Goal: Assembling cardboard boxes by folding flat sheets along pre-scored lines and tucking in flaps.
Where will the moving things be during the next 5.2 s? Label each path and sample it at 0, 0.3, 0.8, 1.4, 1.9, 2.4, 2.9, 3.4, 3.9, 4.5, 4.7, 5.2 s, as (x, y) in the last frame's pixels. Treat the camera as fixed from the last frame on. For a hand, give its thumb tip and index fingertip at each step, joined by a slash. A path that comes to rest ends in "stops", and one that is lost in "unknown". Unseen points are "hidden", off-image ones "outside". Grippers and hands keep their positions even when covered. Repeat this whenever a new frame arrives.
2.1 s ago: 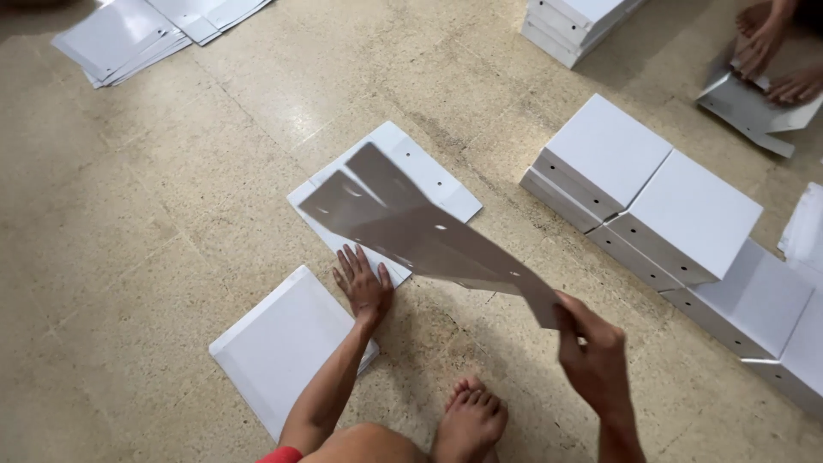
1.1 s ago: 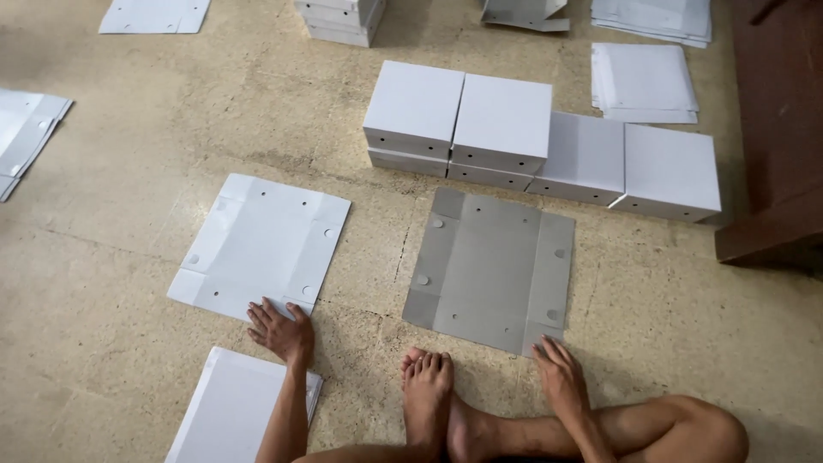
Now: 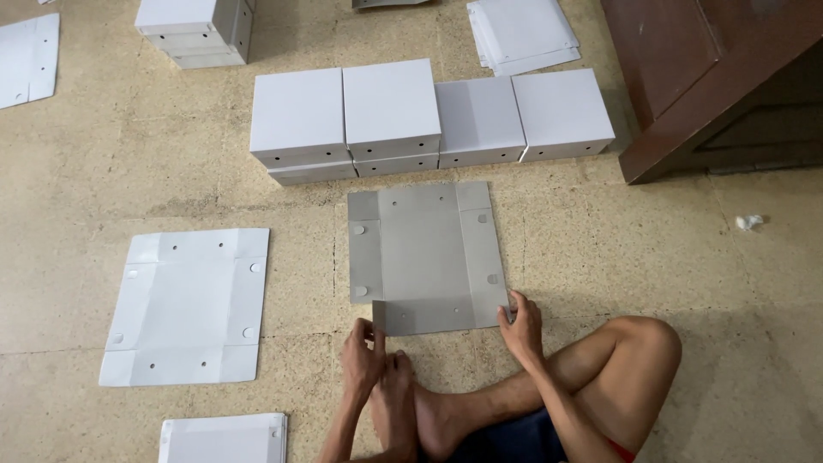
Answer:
left hand: (379, 329)/(377, 334) (416, 340)/(405, 336) (419, 329)/(407, 324) (425, 335)/(421, 329) (451, 316)/(443, 277) (449, 316)/(444, 281) (448, 319)/(441, 280) (446, 316)/(440, 278) (448, 315)/(443, 280) stops
right hand: (500, 309)/(510, 293) (505, 304)/(507, 302) (459, 335)/(455, 315) (465, 337)/(466, 305) (463, 334)/(461, 307) (496, 296)/(510, 274) (488, 275)/(493, 267) (432, 312)/(444, 295) (441, 266)/(449, 249) (444, 286)/(453, 267) (445, 315)/(457, 297) (441, 269)/(447, 256)

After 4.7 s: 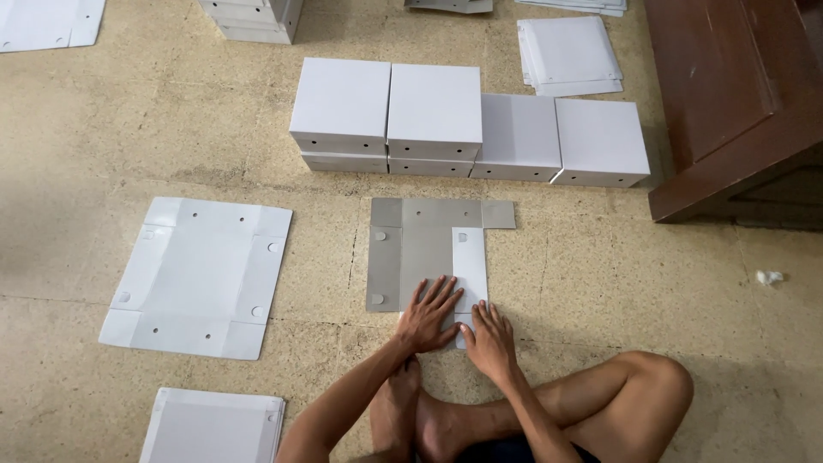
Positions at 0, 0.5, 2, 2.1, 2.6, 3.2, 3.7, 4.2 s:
right hand: (461, 325)/(473, 308) (461, 278)/(468, 266) (459, 248)/(465, 236) (458, 243)/(465, 232) (465, 329)/(471, 309) (463, 293)/(473, 279) (462, 257)/(466, 235) (463, 330)/(471, 309)

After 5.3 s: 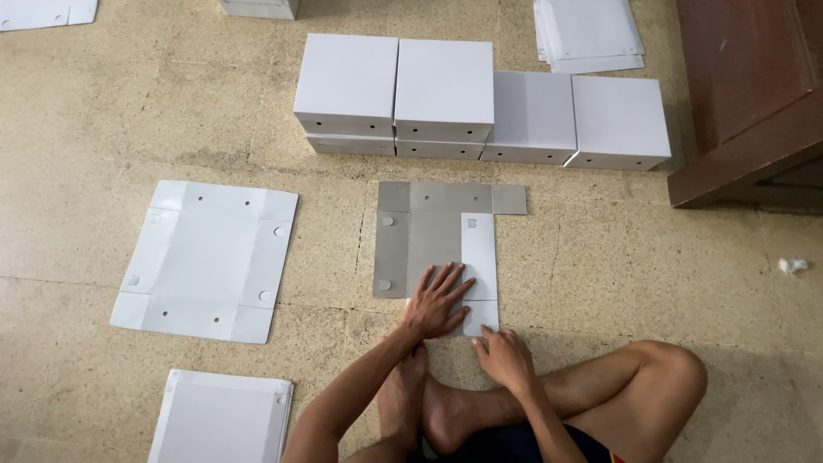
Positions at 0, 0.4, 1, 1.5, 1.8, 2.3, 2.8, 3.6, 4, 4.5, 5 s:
right hand: (475, 340)/(483, 326) (468, 336)/(481, 318) (476, 330)/(490, 312) (485, 312)/(495, 301) (481, 313)/(492, 285) (478, 295)/(487, 280) (470, 249)/(479, 243) (468, 331)/(479, 309) (468, 310)/(477, 322) (479, 262)/(485, 266) (478, 224)/(516, 195)

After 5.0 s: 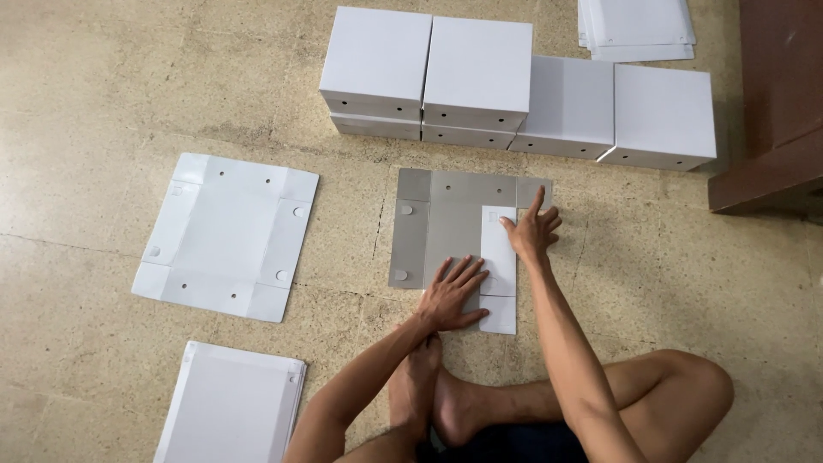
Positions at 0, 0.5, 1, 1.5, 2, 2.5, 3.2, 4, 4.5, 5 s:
left hand: (489, 314)/(489, 273) (488, 312)/(489, 272) (489, 313)/(489, 273) (488, 313)/(488, 272) (488, 312)/(488, 273) (489, 313)/(489, 272) (490, 312)/(493, 274) (482, 302)/(477, 281) (485, 294)/(478, 273) (416, 280)/(398, 264)
right hand: (502, 217)/(544, 189) (500, 219)/(544, 182) (489, 219)/(483, 191) (490, 218)/(497, 197) (490, 214)/(497, 191) (486, 231)/(494, 207) (488, 208)/(500, 186) (478, 303)/(489, 273) (442, 312)/(470, 269) (429, 309)/(468, 263)

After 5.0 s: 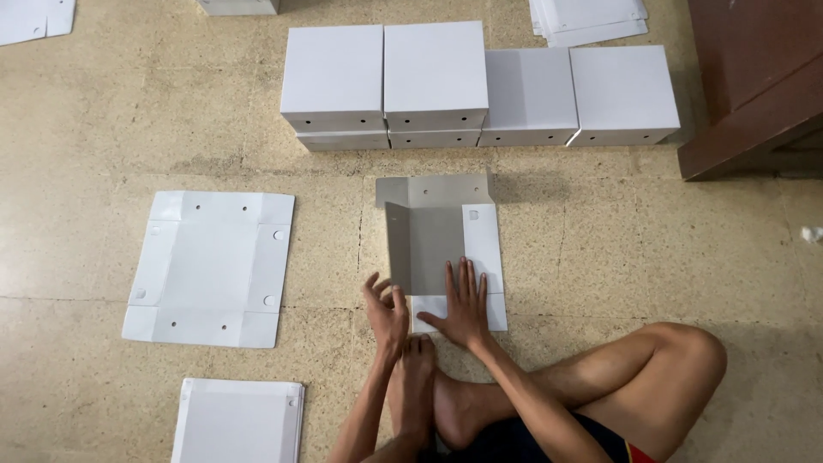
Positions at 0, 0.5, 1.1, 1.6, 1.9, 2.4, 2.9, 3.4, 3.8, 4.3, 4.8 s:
left hand: (396, 287)/(377, 274) (424, 311)/(427, 285) (423, 254)/(426, 229) (421, 261)/(429, 212) (416, 289)/(430, 227) (416, 306)/(435, 239) (415, 301)/(438, 236) (418, 269)/(442, 218) (424, 244)/(441, 213) (427, 241)/(432, 212) (425, 238)/(432, 209)
right hand: (413, 315)/(446, 264) (425, 316)/(430, 270) (412, 319)/(429, 269) (412, 335)/(427, 270) stops

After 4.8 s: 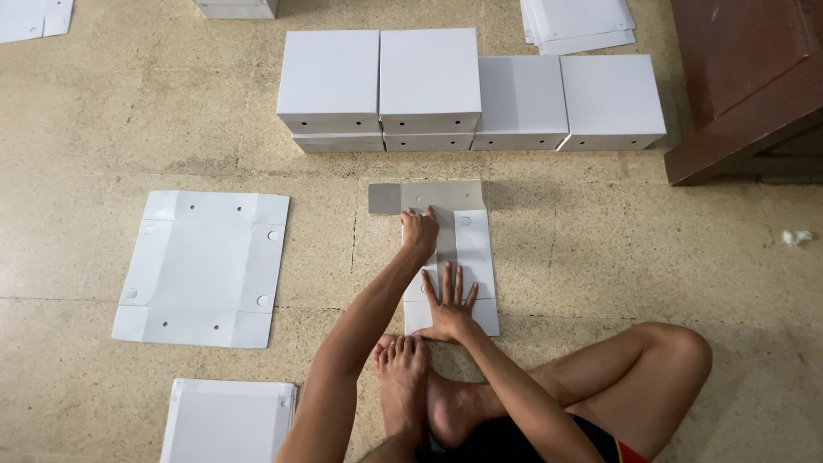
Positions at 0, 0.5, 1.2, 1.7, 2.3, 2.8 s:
left hand: (420, 239)/(427, 210) (422, 238)/(428, 207) (428, 234)/(403, 218) (422, 229)/(420, 218) (428, 228)/(422, 192) (428, 249)/(423, 221)

